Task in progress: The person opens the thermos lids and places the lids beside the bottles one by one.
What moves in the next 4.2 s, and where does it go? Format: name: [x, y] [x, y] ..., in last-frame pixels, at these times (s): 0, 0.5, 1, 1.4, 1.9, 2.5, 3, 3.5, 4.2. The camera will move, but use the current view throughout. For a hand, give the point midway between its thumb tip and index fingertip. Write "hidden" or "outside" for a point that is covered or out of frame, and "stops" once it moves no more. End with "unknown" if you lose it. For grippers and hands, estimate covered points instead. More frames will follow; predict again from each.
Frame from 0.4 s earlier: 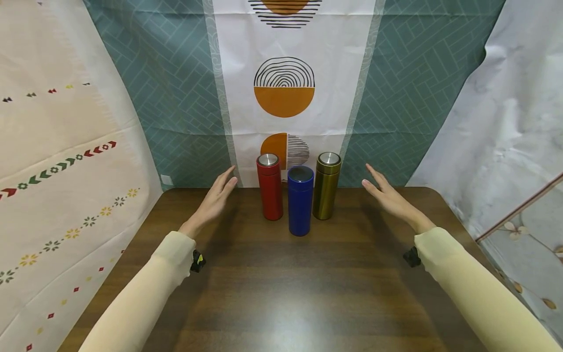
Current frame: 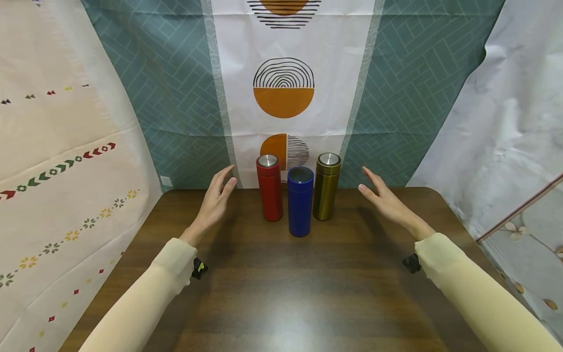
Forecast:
left hand: [231, 172] [239, 173] [249, 174] [255, 175] [264, 177] [278, 181] [286, 180] stops
right hand: [361, 177] [358, 182] [352, 186] [342, 193] [327, 199] [312, 203] [306, 199] [298, 198] [296, 198]

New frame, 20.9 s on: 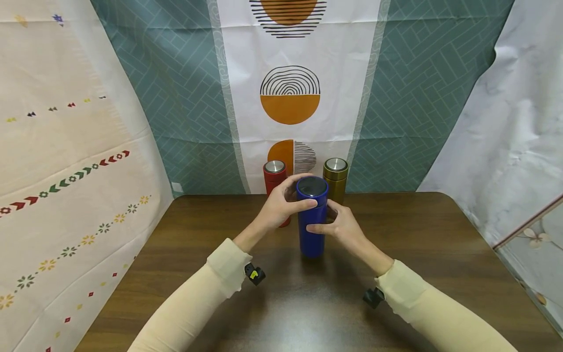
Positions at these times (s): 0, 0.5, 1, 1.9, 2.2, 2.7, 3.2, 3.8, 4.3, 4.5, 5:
blue thermos bottle: [312, 227] [313, 227] [313, 227] [312, 226] [312, 226] [312, 226] [311, 226] [313, 224] [315, 221] [316, 221] [321, 217]
blue thermos lid: [312, 191] [314, 190] [313, 191] [312, 190] [313, 190] [313, 188] [312, 188] [303, 179] [299, 176] [299, 176] [292, 175]
left hand: [310, 187] [312, 189] [311, 190] [311, 188] [312, 187] [311, 186] [311, 187] [302, 175] [298, 172] [299, 171] [288, 173]

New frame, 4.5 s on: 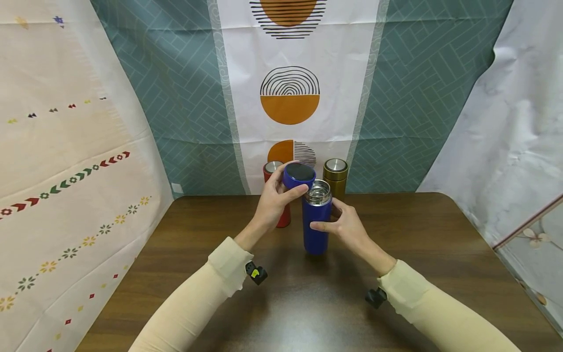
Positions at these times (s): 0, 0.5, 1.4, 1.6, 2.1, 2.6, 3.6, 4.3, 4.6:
blue thermos bottle: [317, 221] [321, 217] [327, 210] [330, 208] [347, 206] [365, 203] [402, 196] [411, 191] [416, 192]
blue thermos lid: [299, 176] [292, 175] [292, 178] [295, 179] [310, 188] [329, 196] [366, 209] [378, 206] [377, 204]
left hand: [299, 171] [288, 173] [293, 176] [296, 176] [308, 188] [330, 196] [366, 208] [377, 205] [377, 205]
right hand: [311, 211] [316, 209] [323, 202] [326, 200] [343, 198] [362, 196] [400, 187] [411, 180] [418, 181]

